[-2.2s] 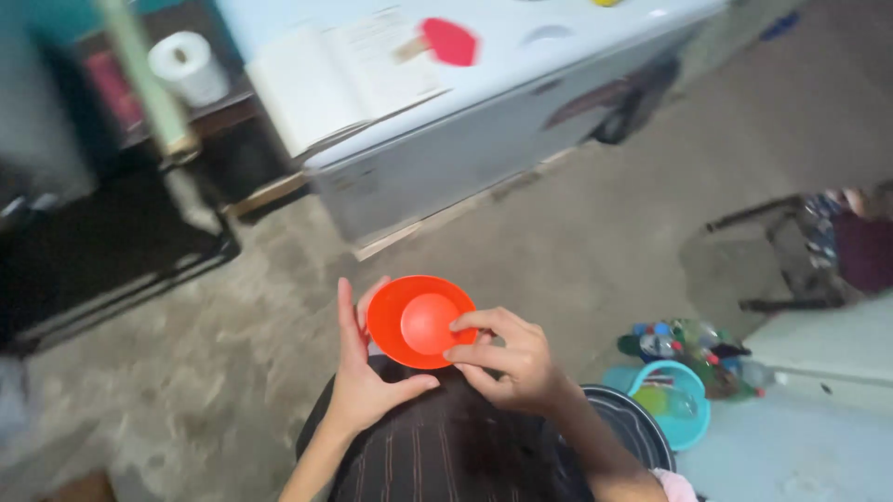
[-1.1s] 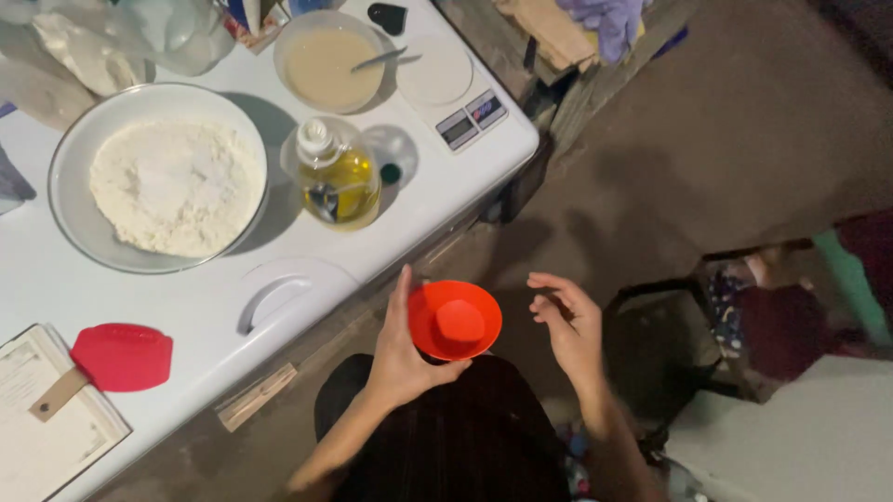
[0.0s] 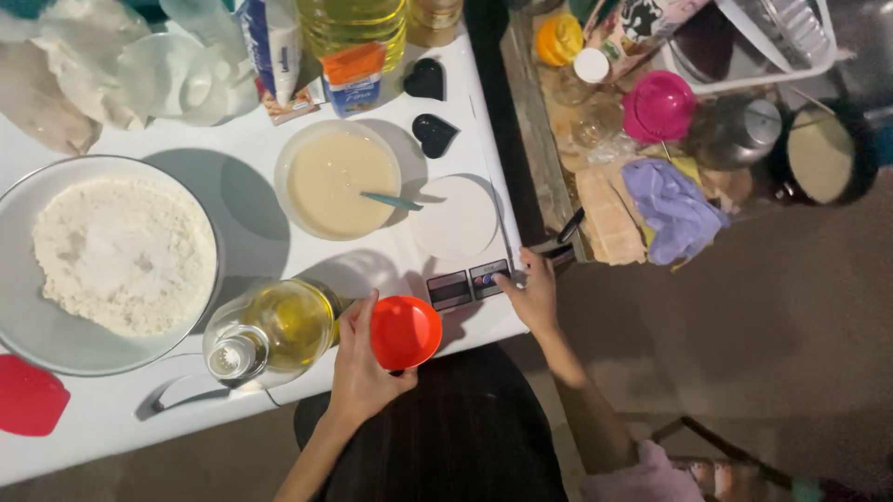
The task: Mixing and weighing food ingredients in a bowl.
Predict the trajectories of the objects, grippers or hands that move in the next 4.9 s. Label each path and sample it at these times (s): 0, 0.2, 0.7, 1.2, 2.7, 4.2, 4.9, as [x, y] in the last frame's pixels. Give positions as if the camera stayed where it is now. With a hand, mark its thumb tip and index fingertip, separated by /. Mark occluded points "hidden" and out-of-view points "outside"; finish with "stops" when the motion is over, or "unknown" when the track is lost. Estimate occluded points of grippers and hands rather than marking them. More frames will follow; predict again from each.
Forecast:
small orange plastic bowl: [405, 332] [399, 326] [404, 325] [423, 326] [417, 314] [408, 270] [452, 220]
metal spoon: [385, 199] [385, 199] [385, 199] [385, 199] [385, 199] [387, 175] [410, 166]
left hand: [411, 363]/[370, 289] [409, 357]/[361, 291] [409, 357]/[373, 293] [411, 355]/[421, 282] [482, 352]/[429, 322] [394, 297]/[363, 272] [445, 258]/[401, 233]
right hand: [498, 276]/[520, 249] [480, 276]/[509, 233] [474, 284]/[509, 229] [512, 286]/[548, 243] [487, 229]/[487, 229] [427, 190]/[423, 196] [461, 181]/[456, 195]

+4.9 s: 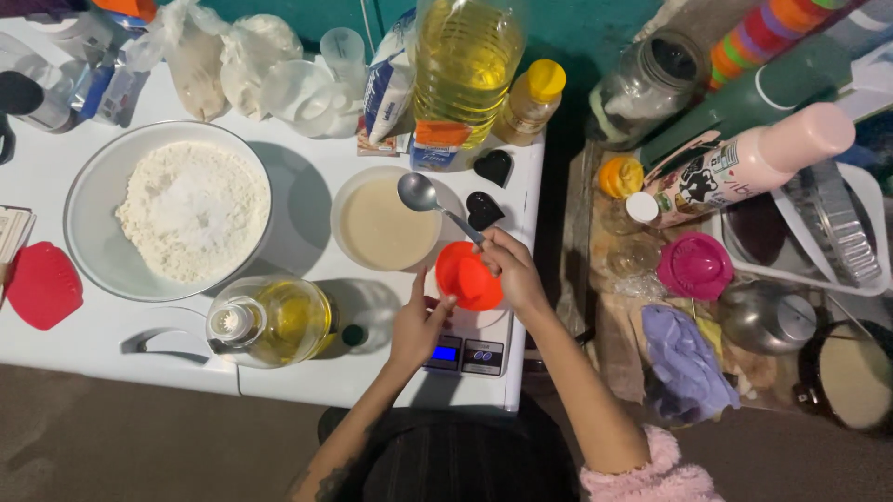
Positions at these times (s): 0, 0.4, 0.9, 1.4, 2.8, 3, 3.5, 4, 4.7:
small orange plastic bowl: [469, 275] [546, 285] stops
metal spoon: [449, 215] [464, 237] [527, 289] [699, 355] outside outside outside [765, 416] [545, 402]
black pan of pale yellow fat: [851, 378] [851, 378] [851, 378] [851, 378] [831, 357] [822, 359] [838, 430] [732, 443] [555, 416]
left hand: [448, 303]/[420, 268] [453, 392]/[484, 352] [456, 388]/[486, 354] [471, 389]/[487, 355] [785, 362]/[760, 359] [773, 370]/[746, 359] [763, 430]/[738, 383] [657, 476]/[630, 408] [499, 464]/[470, 398]
right hand: [487, 243]/[478, 254] [505, 274]/[495, 285] [571, 331]/[557, 344] [742, 409]/[723, 415] outside outside outside [794, 457]/[793, 453] [574, 421]/[574, 427]

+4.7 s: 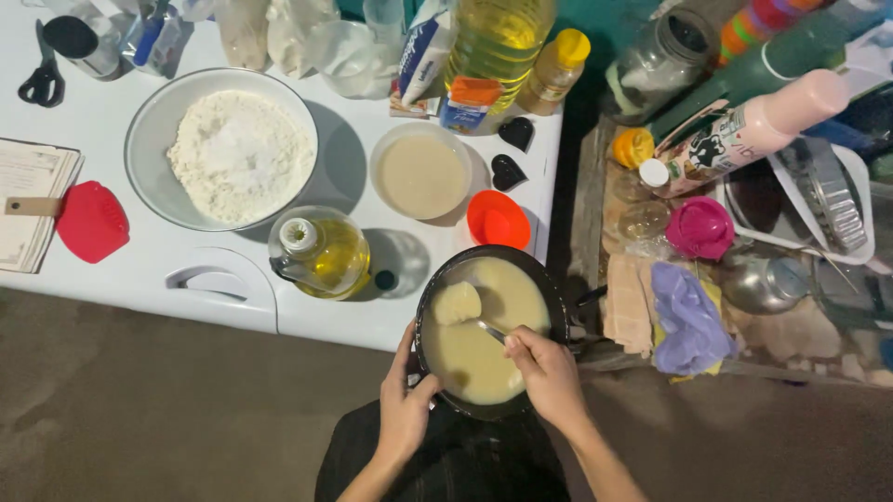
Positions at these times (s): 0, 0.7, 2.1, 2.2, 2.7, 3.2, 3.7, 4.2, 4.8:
metal spoon: [484, 325] [530, 231] [514, 230] [512, 231] [515, 230] [522, 227] [531, 232] [555, 221] [421, 310]
black pan of pale yellow fat: [490, 332] [432, 320] [431, 337] [429, 336] [432, 342] [435, 338] [435, 340] [399, 359] [400, 353]
left hand: [435, 381]/[412, 321] [385, 376]/[364, 337] [389, 404]/[360, 367] [390, 402]/[362, 363] [390, 410]/[365, 371] [394, 405]/[367, 365] [393, 406]/[366, 368] [362, 440]/[341, 404] [368, 435]/[336, 394]
right hand: [510, 339]/[512, 350] [547, 253]/[546, 238] [539, 248]/[537, 238] [539, 248]/[538, 237] [543, 251]/[538, 236] [547, 255]/[541, 236] [552, 247]/[548, 241] [578, 248]/[563, 258] [453, 324]/[461, 324]

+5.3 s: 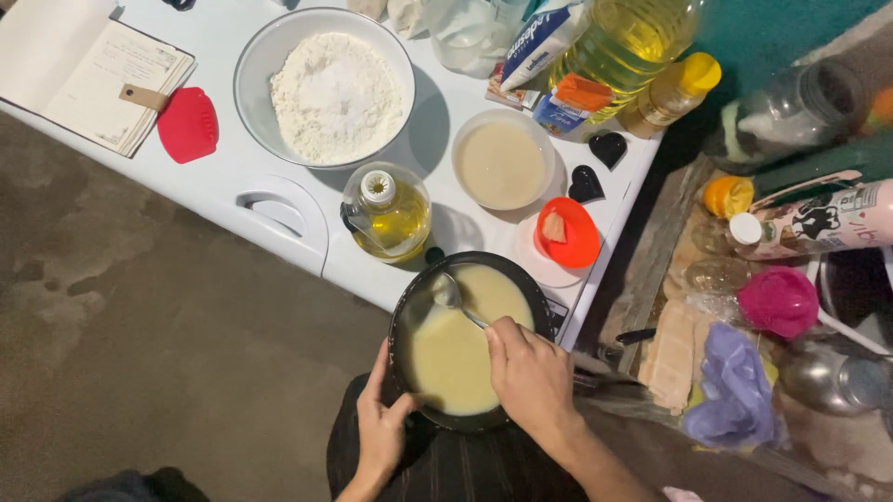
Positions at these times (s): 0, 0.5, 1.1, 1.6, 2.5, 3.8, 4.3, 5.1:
metal spoon: [467, 314] [513, 325] [612, 270] [613, 267] [605, 278] [601, 265] [602, 269] [608, 273]
left hand: [414, 398]/[390, 339] [415, 388]/[397, 339] [407, 397]/[391, 350] [404, 399]/[387, 355] [409, 401]/[397, 354] [397, 400]/[391, 351] stops
right hand: [490, 332]/[497, 339] [544, 344]/[539, 358] [620, 308]/[621, 290] [623, 308]/[624, 289] [617, 315]/[619, 298] [615, 303]/[616, 288] [618, 308]/[619, 292] [622, 312]/[618, 300]

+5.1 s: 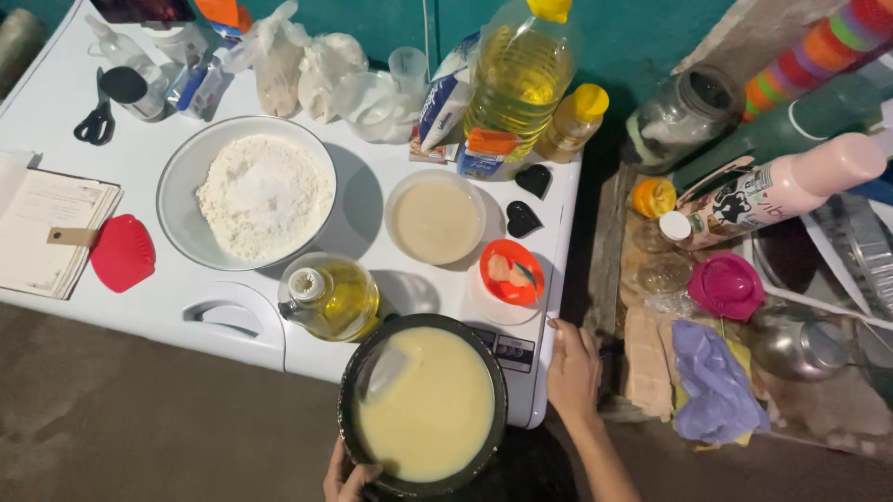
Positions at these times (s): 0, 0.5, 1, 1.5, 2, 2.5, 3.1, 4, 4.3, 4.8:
metal spoon: [539, 298] [571, 286] [570, 294] [436, 373] [397, 407] [398, 412] [411, 414] [629, 441] [597, 481] [658, 499]
black pan of pale yellow fat: [423, 404] [401, 412] [397, 423] [412, 407] [419, 405] [418, 402] [427, 408] [486, 437] [576, 449] [666, 469]
left hand: [375, 470]/[359, 423] [353, 488]/[339, 438] [349, 499]/[334, 452] [363, 481]/[339, 431] [373, 475]/[345, 425] [378, 470]/[347, 420] [380, 477]/[352, 427] [423, 490]/[411, 437] [514, 499]/[489, 439] outside/[570, 453]
right hand: [559, 333]/[554, 321] [586, 323]/[563, 328] [586, 332]/[564, 339] [467, 390]/[475, 399] [420, 418]/[430, 420] [427, 417]/[428, 426] [449, 423]/[450, 425] [665, 488]/[649, 477] outside/[623, 493] outside

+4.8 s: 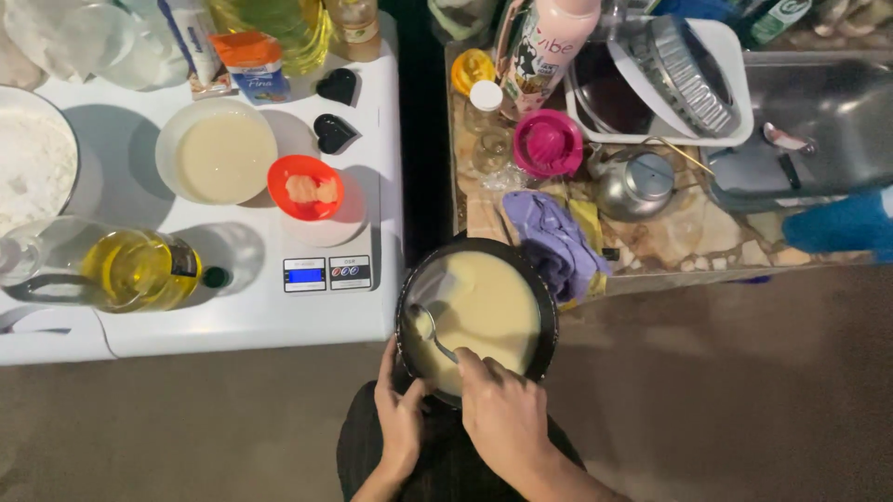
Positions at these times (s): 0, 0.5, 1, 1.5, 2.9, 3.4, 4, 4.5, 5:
metal spoon: [438, 344] [578, 313] [854, 306] [866, 290] [449, 270] [381, 187] [350, 215] [384, 211] [364, 216]
black pan of pale yellow fat: [476, 321] [536, 320] [686, 281] [703, 239] [710, 242] stops
left hand: [425, 383]/[399, 337] [489, 361]/[465, 310] [646, 298]/[626, 268] [671, 259]/[652, 244] [389, 401]/[384, 378] [288, 402]/[283, 378] [149, 365]/[155, 340] [104, 355]/[111, 328] [90, 328]/[70, 296]
right hand: [468, 379]/[463, 351] [608, 351]/[594, 338] [870, 352]/[846, 333] [887, 331]/[862, 317] [479, 305]/[467, 297] [409, 218]/[411, 206] [367, 220]/[376, 216] [395, 209]/[406, 213] [369, 202]/[403, 211]

